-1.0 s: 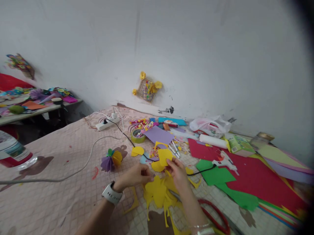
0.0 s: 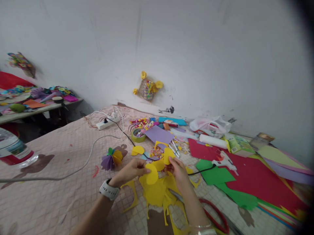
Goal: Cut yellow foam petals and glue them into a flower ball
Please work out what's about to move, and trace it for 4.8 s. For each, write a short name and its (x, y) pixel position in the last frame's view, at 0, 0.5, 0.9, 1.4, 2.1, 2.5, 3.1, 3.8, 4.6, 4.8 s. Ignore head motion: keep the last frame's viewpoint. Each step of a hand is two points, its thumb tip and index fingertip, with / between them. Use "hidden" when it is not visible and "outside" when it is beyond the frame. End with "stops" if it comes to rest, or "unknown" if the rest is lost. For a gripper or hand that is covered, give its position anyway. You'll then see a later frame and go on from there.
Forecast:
stack of yellow foam circles: (168, 156) (163, 160) (158, 165) (159, 163) (165, 160) (165, 159) (166, 162) (158, 175) (160, 167) (157, 168)
left hand: (152, 172)/(144, 173) (145, 154)/(136, 164) (134, 149)/(134, 153) (139, 160)/(143, 157) (139, 154)/(141, 155) (138, 159)/(141, 156) (147, 168)/(148, 168) (144, 165)/(144, 160) (153, 162)/(156, 164) (157, 168)/(155, 167)
right hand: (168, 157)/(169, 162) (164, 160)/(165, 167) (162, 168)/(159, 158) (162, 161)/(160, 158) (164, 159)/(162, 162) (164, 159)/(163, 162) (165, 160)/(163, 162) (159, 179)/(157, 178) (160, 170)/(160, 174) (158, 169)/(157, 174)

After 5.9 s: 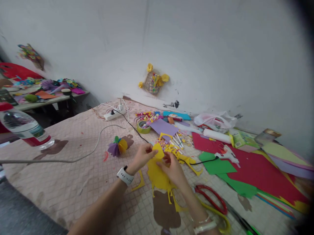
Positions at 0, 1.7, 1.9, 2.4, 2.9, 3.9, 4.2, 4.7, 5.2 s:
multicolored foam flower ball: (117, 146) (149, 136) (153, 141) (138, 146) (134, 147) stops
stack of yellow foam circles: (158, 152) (157, 162) (157, 163) (157, 162) (158, 161) (156, 153) (156, 154) (155, 152) (155, 151)
left hand: (159, 151)/(154, 155) (149, 124)/(147, 125) (152, 125)/(151, 126) (143, 136)/(141, 137) (140, 134)/(139, 134) (156, 148)/(153, 151) (154, 147)/(153, 150) stops
right hand: (158, 162)/(161, 156) (158, 162)/(161, 167) (159, 162)/(161, 168) (159, 162)/(161, 168) (160, 161)/(163, 167) (156, 173)/(159, 167) (163, 165)/(165, 166) (156, 172)/(160, 169) (161, 166)/(163, 169)

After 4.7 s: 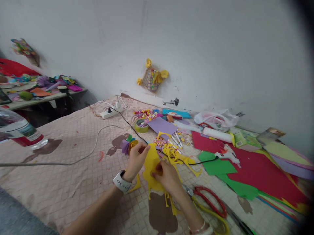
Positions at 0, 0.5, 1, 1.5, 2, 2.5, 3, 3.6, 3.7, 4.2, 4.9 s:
stack of yellow foam circles: (152, 153) (152, 151) (158, 156) (161, 155) (162, 155) (162, 156) (162, 155) (167, 159) (167, 160) (167, 156) (167, 155)
left hand: (151, 146)/(149, 151) (150, 146)/(148, 148) (159, 155)/(160, 155) (161, 155)/(160, 154) (162, 155)/(161, 155) (163, 157)/(161, 157) (166, 159)/(162, 159) (165, 159)/(161, 162) (166, 160)/(161, 162) (166, 159)/(164, 159) (166, 159)/(163, 158)
right hand: (153, 173)/(157, 170) (158, 167)/(160, 170) (162, 160)/(163, 164) (162, 160)/(165, 162) (162, 161)/(166, 161) (166, 159)/(166, 159) (168, 159)/(166, 159) (169, 159)/(168, 157) (168, 160)/(168, 160) (169, 156)/(169, 156) (170, 155)/(170, 155)

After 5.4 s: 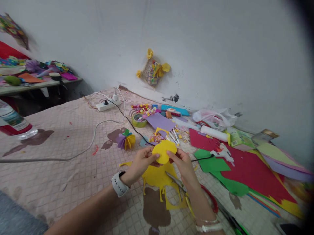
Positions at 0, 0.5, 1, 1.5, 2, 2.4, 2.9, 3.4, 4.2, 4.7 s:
stack of yellow foam circles: (164, 151) (164, 151) (164, 151) (174, 146) (171, 161) (167, 166) (168, 165) (169, 165) (169, 161) (168, 160)
left hand: (163, 155)/(161, 154) (163, 156)/(160, 154) (163, 155)/(159, 154) (162, 153)/(158, 154) (165, 159)/(162, 160) (167, 163)/(165, 169) (168, 166)/(164, 169) (167, 165)/(164, 166) (166, 161)/(164, 163) (165, 159)/(162, 162)
right hand: (167, 152)/(167, 151) (168, 151)/(167, 152) (172, 148)/(172, 150) (177, 148)/(178, 146) (177, 155)/(173, 153) (172, 161)/(170, 157) (171, 159)/(171, 154) (171, 156)/(172, 151) stops

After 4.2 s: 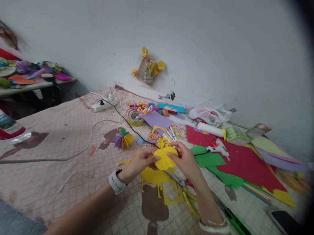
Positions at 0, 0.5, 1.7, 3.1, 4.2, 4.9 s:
stack of yellow foam circles: (165, 158) (165, 157) (164, 154) (155, 151) (160, 152) (162, 151)
left hand: (162, 158)/(161, 161) (161, 156)/(159, 159) (160, 154)/(155, 158) (158, 155)/(157, 158) (156, 150)/(154, 148) (156, 150)/(154, 151)
right hand: (168, 153)/(169, 147) (168, 154)/(169, 147) (165, 155)/(164, 151) (162, 153)/(160, 151) (163, 152)/(164, 150) (165, 148)/(167, 149)

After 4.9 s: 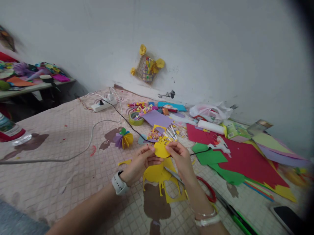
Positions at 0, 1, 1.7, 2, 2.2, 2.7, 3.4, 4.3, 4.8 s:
left hand: (157, 149)/(155, 150) (157, 151)/(153, 150) (158, 151)/(154, 150) (158, 151)/(153, 150) (157, 150)/(153, 150) (156, 149)/(152, 150) (157, 150)/(153, 151) (158, 151)/(155, 151) (161, 156)/(156, 156)
right hand: (166, 146)/(168, 147) (176, 144)/(177, 144) (167, 146)/(170, 148) (167, 146)/(169, 144) (166, 146)/(167, 147) (166, 146)/(167, 147) (169, 144)/(169, 148) (168, 145)/(168, 147) (166, 147)/(164, 150)

